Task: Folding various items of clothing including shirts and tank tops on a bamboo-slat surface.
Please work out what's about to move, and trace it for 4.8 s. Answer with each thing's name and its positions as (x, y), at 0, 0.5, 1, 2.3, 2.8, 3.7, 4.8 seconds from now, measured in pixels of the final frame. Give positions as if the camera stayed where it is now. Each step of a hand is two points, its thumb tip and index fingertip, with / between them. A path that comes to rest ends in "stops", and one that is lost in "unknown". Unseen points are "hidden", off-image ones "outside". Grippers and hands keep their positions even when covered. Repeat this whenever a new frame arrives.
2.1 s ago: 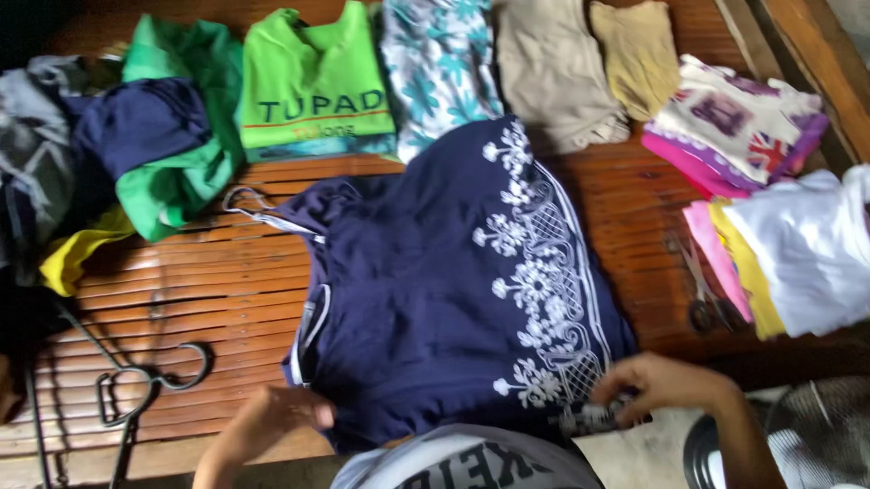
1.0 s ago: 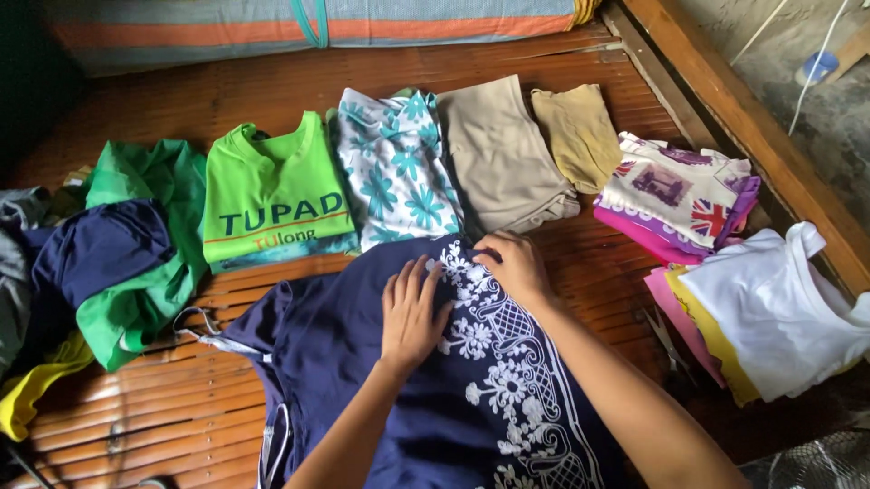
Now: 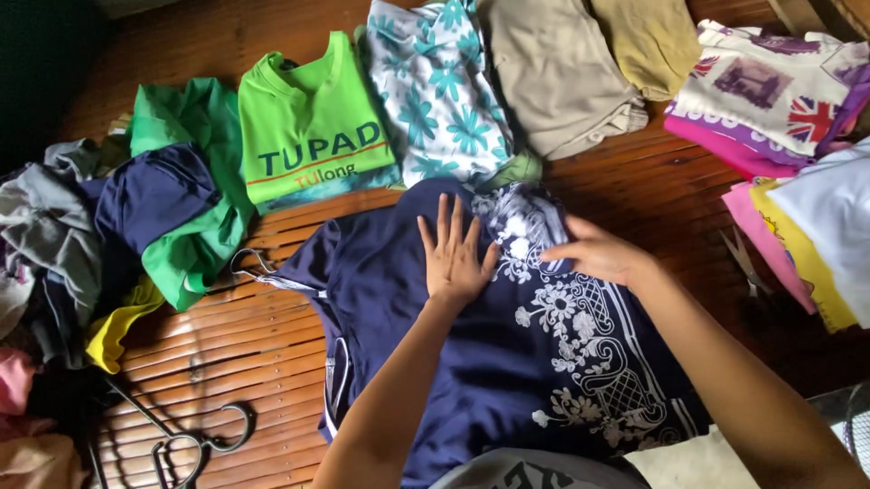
navy camisole with white floral hem: (483, 333) (498, 331) (489, 321) (444, 309) (446, 286) (481, 328) (518, 346)
left hand: (494, 249)/(472, 224) (388, 254)/(371, 222) (392, 298)/(389, 269) (333, 346)/(325, 338) (398, 361)/(391, 302) (346, 270)/(342, 249) (391, 380)/(373, 334)
right hand: (540, 258)/(530, 238) (565, 194)/(565, 166) (588, 323)/(584, 282) (597, 280)/(599, 272) (529, 300)/(544, 254) (542, 199)/(543, 184) (659, 312)/(649, 308)

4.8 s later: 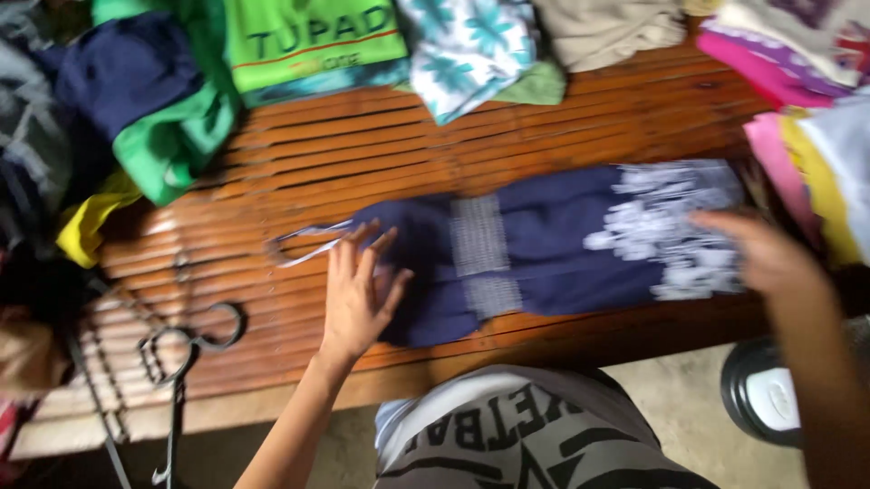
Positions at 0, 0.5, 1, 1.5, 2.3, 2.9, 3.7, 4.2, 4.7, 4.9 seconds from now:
navy camisole with white floral hem: (544, 251) (519, 243) (519, 236) (510, 244) (575, 228) (506, 253) (531, 254) outside outside outside
left hand: (410, 281)/(390, 233) (414, 300)/(411, 273) (353, 320)/(348, 308) (414, 283)/(406, 248) (422, 213)/(419, 182) (455, 248)/(428, 190) (458, 241)/(484, 199) (624, 234)/(666, 164) (597, 275)/(635, 207) (593, 271)/(625, 198)
right hand: (697, 219)/(685, 216) (523, 255)/(537, 204) (572, 239)/(571, 200) (581, 249)/(563, 196) (658, 194)/(671, 159) (494, 222)/(490, 184) (578, 226)/(617, 191) outside outside (792, 176)/(840, 122)

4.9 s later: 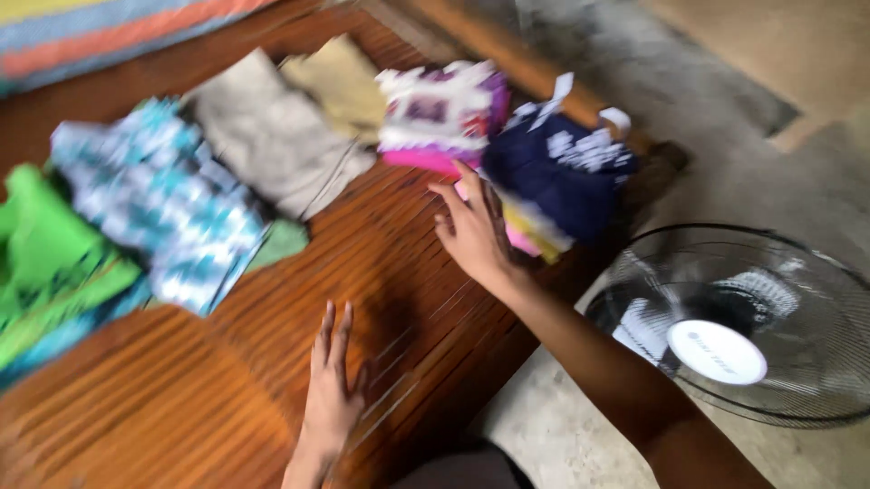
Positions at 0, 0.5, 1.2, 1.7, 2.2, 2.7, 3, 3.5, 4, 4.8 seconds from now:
grey camisole with floral trim: hidden outside outside outside outside outside outside (323, 307) outside outside
left hand: (368, 366)/(346, 303) outside outside outside outside outside outside/(152, 432) outside (240, 440)/(187, 407) outside/(52, 458)
right hand: (447, 220)/(439, 181) outside outside outside outside outside outside (253, 150)/(206, 168) outside (199, 305)/(183, 307)

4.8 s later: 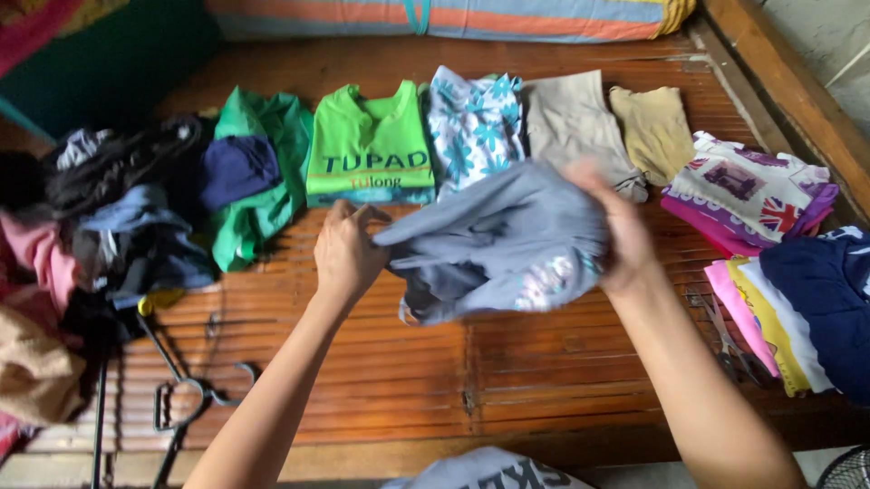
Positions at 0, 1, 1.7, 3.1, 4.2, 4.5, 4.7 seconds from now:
grey camisole with floral trim: (496, 244) (566, 336) (563, 184) (599, 193) (466, 289) (470, 289) (481, 289)
left hand: (392, 213)/(416, 218) (600, 352)/(615, 349) (508, 289)/(478, 252) (193, 107)/(226, 129) (282, 310)/(281, 296) (335, 348)/(347, 352) (343, 329)/(343, 319)
right hand: (567, 181)/(542, 180) (380, 290)/(364, 253) (783, 78)/(600, 51) (800, 190)/(756, 155) (608, 335)/(599, 334) (621, 340)/(617, 339) (618, 337)/(614, 338)

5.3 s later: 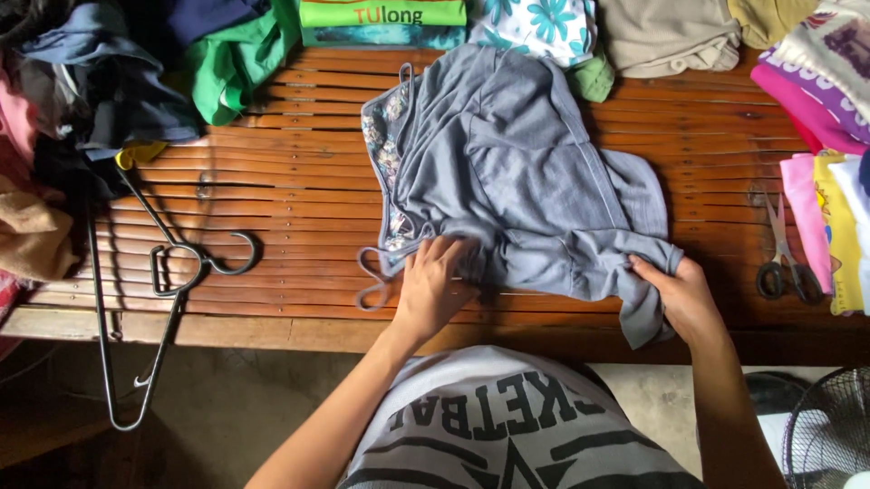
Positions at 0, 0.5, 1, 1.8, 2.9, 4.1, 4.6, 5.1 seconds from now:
grey camisole with floral trim: (510, 183) (517, 183) (599, 173) outside (526, 226) (516, 169) (511, 195) (503, 197)
left hand: (475, 293)/(470, 246) (450, 230)/(459, 232) (372, 81)/(376, 87) unknown
right hand: (636, 260)/(630, 255) (655, 252)/(646, 247) (818, 111)/(815, 77) unknown

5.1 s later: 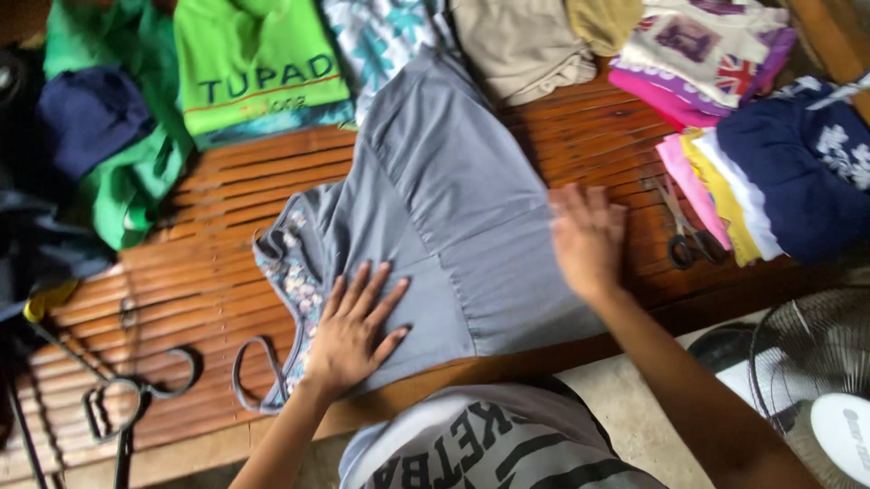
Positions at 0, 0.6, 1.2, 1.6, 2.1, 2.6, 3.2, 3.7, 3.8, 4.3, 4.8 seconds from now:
grey camisole with floral trim: (435, 244) (436, 272) (455, 260) (433, 253) (434, 274) (441, 291) (436, 280) (409, 275) (411, 277) (416, 261) (417, 255)
left hand: (407, 329)/(407, 278) (355, 270)/(338, 229) (281, 225)/(281, 228) (245, 220)/(246, 210) (301, 337)/(321, 325) (318, 274)/(303, 269) (330, 248)/(308, 224) (323, 275)/(279, 231) (342, 274)/(298, 230) (436, 273)/(413, 217) (461, 265)/(441, 215)
right hand: (558, 220)/(561, 188) (508, 211)/(514, 180) (469, 43)/(469, 50) (558, 80)/(553, 71) (588, 272)/(581, 271) (524, 196)/(542, 189) (519, 211)/(532, 185) (585, 190)/(606, 161) (541, 227)/(569, 196) (576, 275)/(597, 269) (577, 282)/(575, 269)

